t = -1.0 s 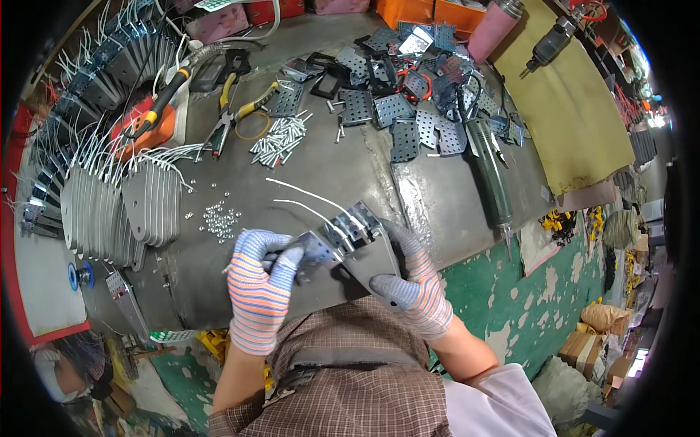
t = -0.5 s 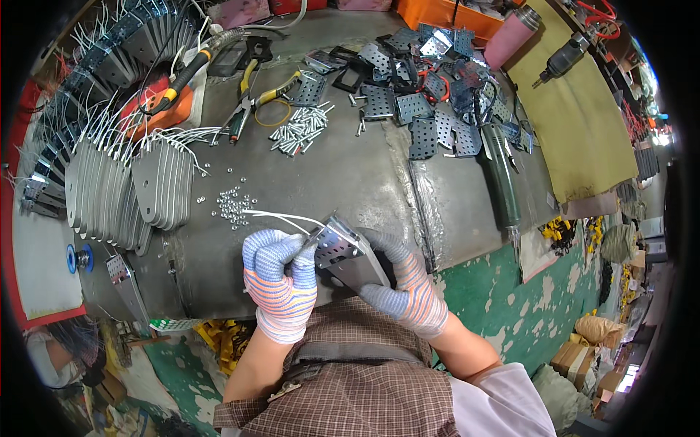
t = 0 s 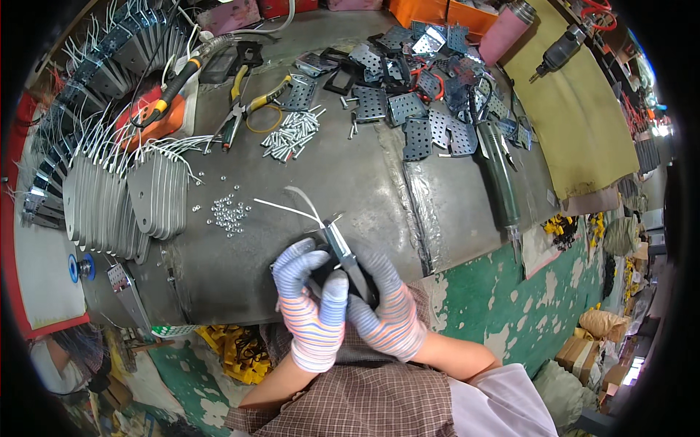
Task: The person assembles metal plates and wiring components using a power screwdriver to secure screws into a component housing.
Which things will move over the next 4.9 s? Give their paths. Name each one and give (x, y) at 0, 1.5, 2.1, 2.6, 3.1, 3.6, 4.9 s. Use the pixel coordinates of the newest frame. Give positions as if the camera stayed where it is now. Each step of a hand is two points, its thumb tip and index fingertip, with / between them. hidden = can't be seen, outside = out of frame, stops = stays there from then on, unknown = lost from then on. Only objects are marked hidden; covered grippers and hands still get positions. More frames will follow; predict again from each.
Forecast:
green electric screwdriver: (500, 178) (448, 243) (453, 240) (451, 239) stops
left hand: (338, 272)/(313, 257) (337, 278)/(326, 265) (264, 230)/(257, 214) (281, 246)/(274, 235) (330, 280)/(322, 267) (329, 276)/(323, 267) (319, 273)/(324, 263)
right hand: (354, 297)/(356, 248) (489, 228)/(462, 197) (487, 225)/(468, 196) stops

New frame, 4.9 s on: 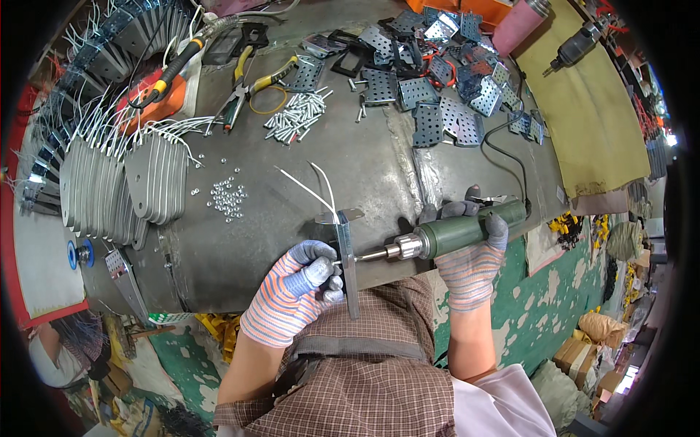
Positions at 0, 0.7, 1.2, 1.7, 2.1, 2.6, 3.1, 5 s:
grey metal heating plate with two white wires: (349, 268) (347, 269) (343, 297) (327, 282) (329, 280) (330, 279) (339, 248) (333, 249)
perforated metal bracket: (343, 239) (340, 241) (336, 276) (318, 258) (320, 260) (319, 259) (346, 281) (339, 285)
green electric screwdriver: (455, 233) (455, 235) (479, 241) (460, 239) (454, 238) (451, 241) (460, 242) (457, 241)
left hand: (320, 263)/(326, 252) (337, 269)/(325, 261) (344, 300)/(318, 280) (327, 299)/(296, 272) (336, 301)/(307, 275) (336, 298)/(313, 268) (324, 302)/(327, 303) (326, 279)/(317, 271)
right hand: (496, 216)/(478, 190) (502, 225)/(484, 190) (534, 233)/(500, 185) (512, 225)/(484, 186) (503, 225)/(482, 188) (495, 232)/(482, 192) (506, 227)/(481, 196) (509, 228)/(487, 195)

